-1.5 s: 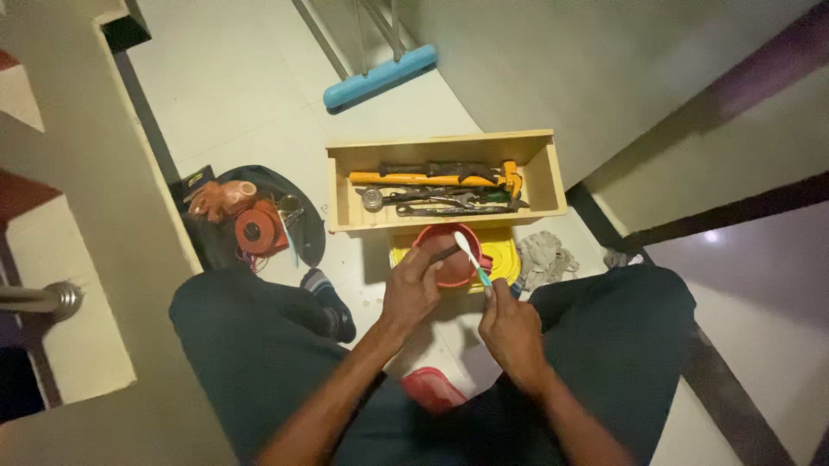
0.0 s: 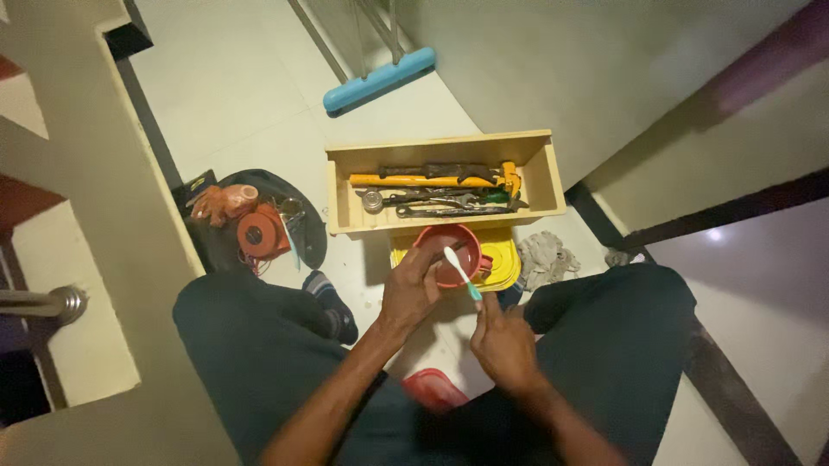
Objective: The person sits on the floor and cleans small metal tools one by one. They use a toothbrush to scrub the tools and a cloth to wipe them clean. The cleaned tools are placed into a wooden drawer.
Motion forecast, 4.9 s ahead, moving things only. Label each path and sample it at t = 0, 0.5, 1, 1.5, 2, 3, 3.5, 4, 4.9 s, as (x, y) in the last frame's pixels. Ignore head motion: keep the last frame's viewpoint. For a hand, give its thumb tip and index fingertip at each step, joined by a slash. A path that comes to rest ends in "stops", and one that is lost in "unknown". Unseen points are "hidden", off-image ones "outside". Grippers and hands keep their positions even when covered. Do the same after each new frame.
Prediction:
white and teal toothbrush: (466, 278) (477, 265) (476, 269) (485, 225) (487, 218) (478, 262) (481, 259) (483, 255) (469, 270)
small dark flat metal tool: (444, 254) (443, 254) (442, 255) (451, 260) (454, 257) (436, 251) (441, 245) (458, 239) (432, 247)
left hand: (435, 263)/(444, 241) (432, 268)/(444, 245) (433, 269)/(439, 252) (435, 275)/(440, 254) (442, 263)/(446, 280) (431, 260)/(439, 261) (435, 256)/(443, 262) (461, 258)/(463, 252) (435, 251)/(436, 246)
right hand: (482, 307)/(487, 297) (485, 301)/(490, 291) (492, 305)/(496, 290) (476, 250)/(476, 247) (475, 244)/(474, 239) (493, 284)/(494, 284) (498, 283)/(496, 302) (497, 277)/(496, 302) (479, 298)/(475, 290)

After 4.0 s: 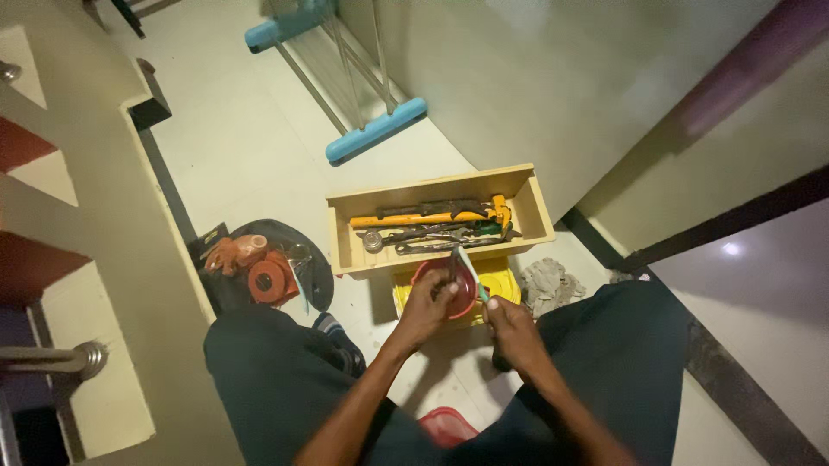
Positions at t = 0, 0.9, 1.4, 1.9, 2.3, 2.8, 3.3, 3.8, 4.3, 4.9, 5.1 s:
white and teal toothbrush: (477, 281) (463, 296) (462, 305) (467, 295) (461, 303) (464, 302) (460, 308) (467, 304) (460, 310) (464, 298) (460, 305)
small dark flat metal tool: (452, 268) (427, 277) (430, 277) (434, 278) (427, 276) (427, 276) (418, 276) (422, 279) stops
left hand: (456, 286)/(458, 280) (430, 281)/(431, 276) (427, 275)/(430, 271) (430, 277)/(435, 277) (425, 276)/(425, 276) (429, 277)/(427, 274) (427, 272)/(426, 267) (434, 280)/(432, 271) stops
right hand: (491, 302)/(493, 326) (475, 323)/(471, 315) (474, 326)/(469, 327) (476, 327)/(471, 324) (473, 325)/(470, 340) (474, 329)/(472, 350) (473, 332)/(471, 351) (477, 333)/(474, 320) (467, 338)/(472, 331) (472, 326)/(472, 321) (470, 332)/(469, 342)

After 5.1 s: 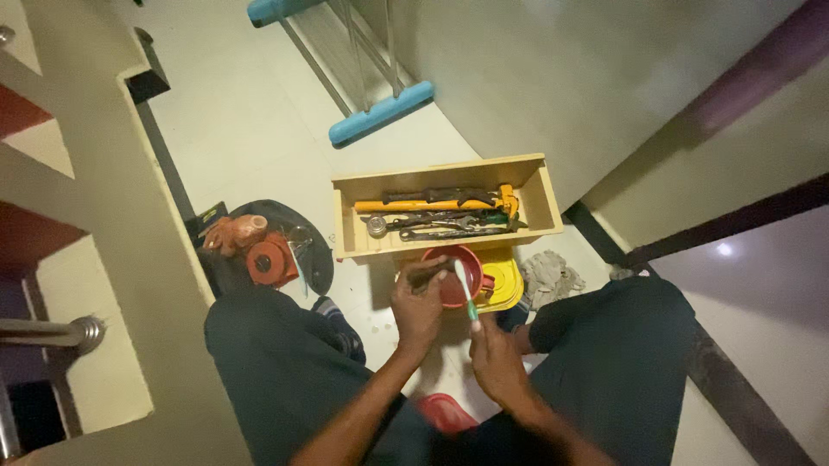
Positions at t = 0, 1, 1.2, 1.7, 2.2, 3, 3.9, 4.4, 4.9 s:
small dark flat metal tool: (431, 272) (434, 273) (434, 273) (432, 270) (420, 268) (425, 272) (432, 292) (450, 276) (462, 288)
off-white cloth rag: (551, 277) (551, 277) (551, 277) (551, 277) (551, 277) (551, 277) (572, 281) (581, 258) (589, 335)
left hand: (442, 273)/(437, 264) (446, 276)/(442, 263) (448, 276)/(446, 264) (448, 271)/(445, 263) (433, 263)/(432, 260) (418, 261)/(436, 271) (430, 292)/(444, 282) (452, 279)/(468, 267) (472, 309)/(483, 298)
right hand: (477, 325)/(474, 335) (476, 324)/(475, 331) (477, 323)/(476, 320) (476, 326)/(475, 318) (468, 333)/(468, 329) (580, 254)/(582, 255) (544, 263)/(541, 264) (624, 270)/(609, 252) (572, 329)/(570, 319)

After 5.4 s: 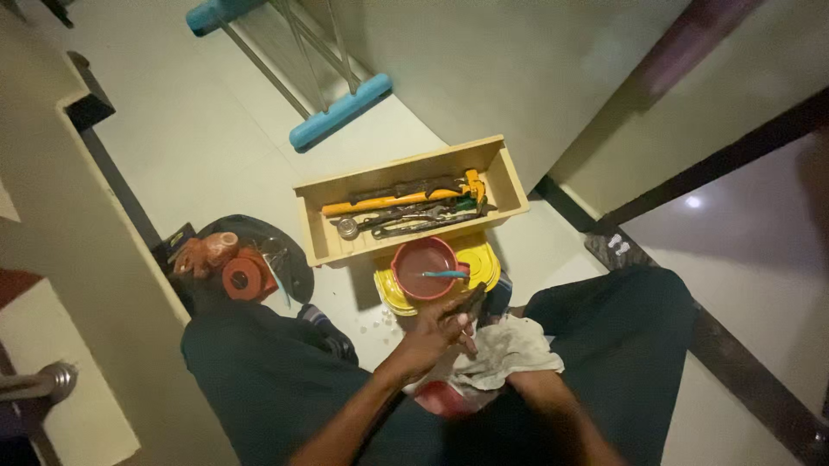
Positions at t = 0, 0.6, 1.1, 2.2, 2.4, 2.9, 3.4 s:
small dark flat metal tool: (470, 304) (485, 320) (493, 329) (476, 313) (473, 309) (456, 328) (478, 298)
off-white cloth rag: (508, 352) (512, 352) (515, 337) (500, 333) (498, 325) (495, 338) (490, 321)
left hand: (467, 316)/(480, 303) (475, 336)/(461, 279) (480, 343)/(474, 301) (458, 349)/(441, 297) (450, 335)/(444, 314) (451, 341)/(447, 325) (450, 326)/(458, 339)
right hand: (494, 353)/(481, 341) (519, 302)/(485, 301) (529, 287)/(491, 294) (484, 325)/(475, 313) (488, 325)/(480, 312) (472, 331)/(467, 311) (476, 331)/(472, 307)

